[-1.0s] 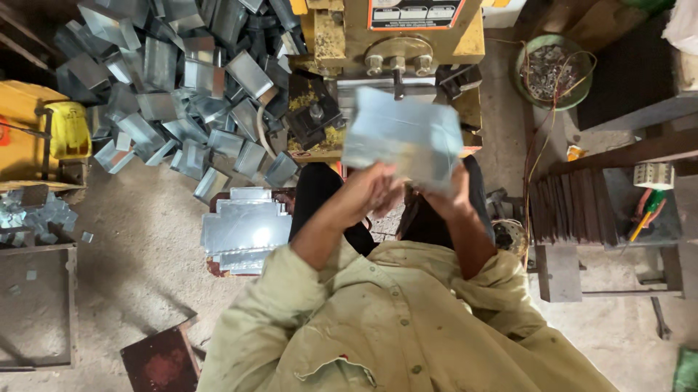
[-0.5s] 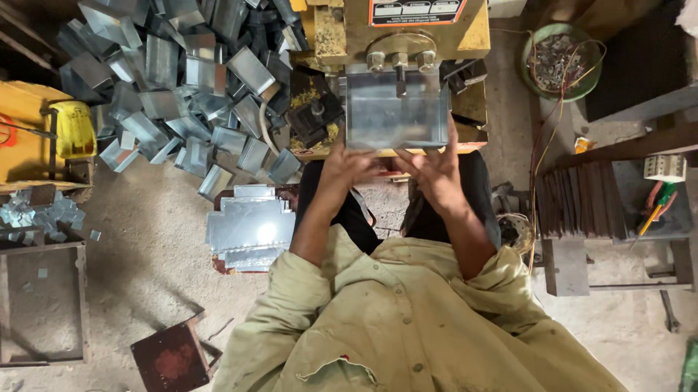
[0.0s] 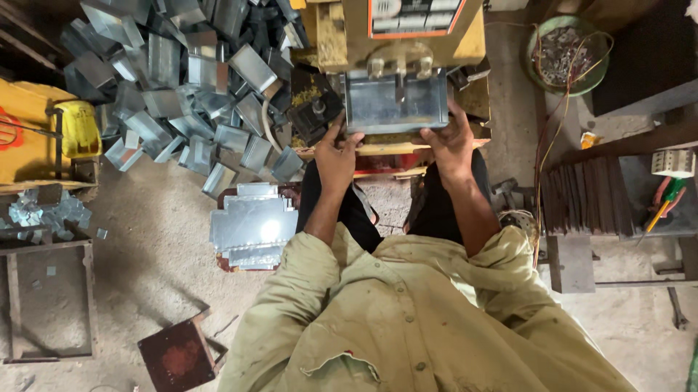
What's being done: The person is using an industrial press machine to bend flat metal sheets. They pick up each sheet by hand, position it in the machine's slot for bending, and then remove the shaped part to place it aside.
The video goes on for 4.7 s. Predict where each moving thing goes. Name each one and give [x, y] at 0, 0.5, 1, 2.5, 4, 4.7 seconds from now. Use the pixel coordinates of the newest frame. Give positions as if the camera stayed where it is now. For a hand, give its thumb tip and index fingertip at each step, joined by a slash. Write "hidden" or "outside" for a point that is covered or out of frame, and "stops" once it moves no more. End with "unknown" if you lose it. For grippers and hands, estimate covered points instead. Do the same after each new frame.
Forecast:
bent metal sheet: [396, 103] [398, 99] [329, 196] hidden hidden hidden
flat notched metal sheet: [253, 228] [253, 228] [253, 228] [232, 235] [188, 247] [375, 215]
left hand: [361, 135]/[344, 112] [356, 146]/[346, 125] [305, 218]/[293, 212] [292, 234]/[288, 206] [139, 295]/[95, 216] [301, 179]/[346, 164]
right hand: [423, 130]/[443, 97] [447, 127]/[449, 103] [368, 214]/[367, 183] [358, 217]/[355, 214] [363, 207]/[351, 204] [429, 236]/[421, 224]

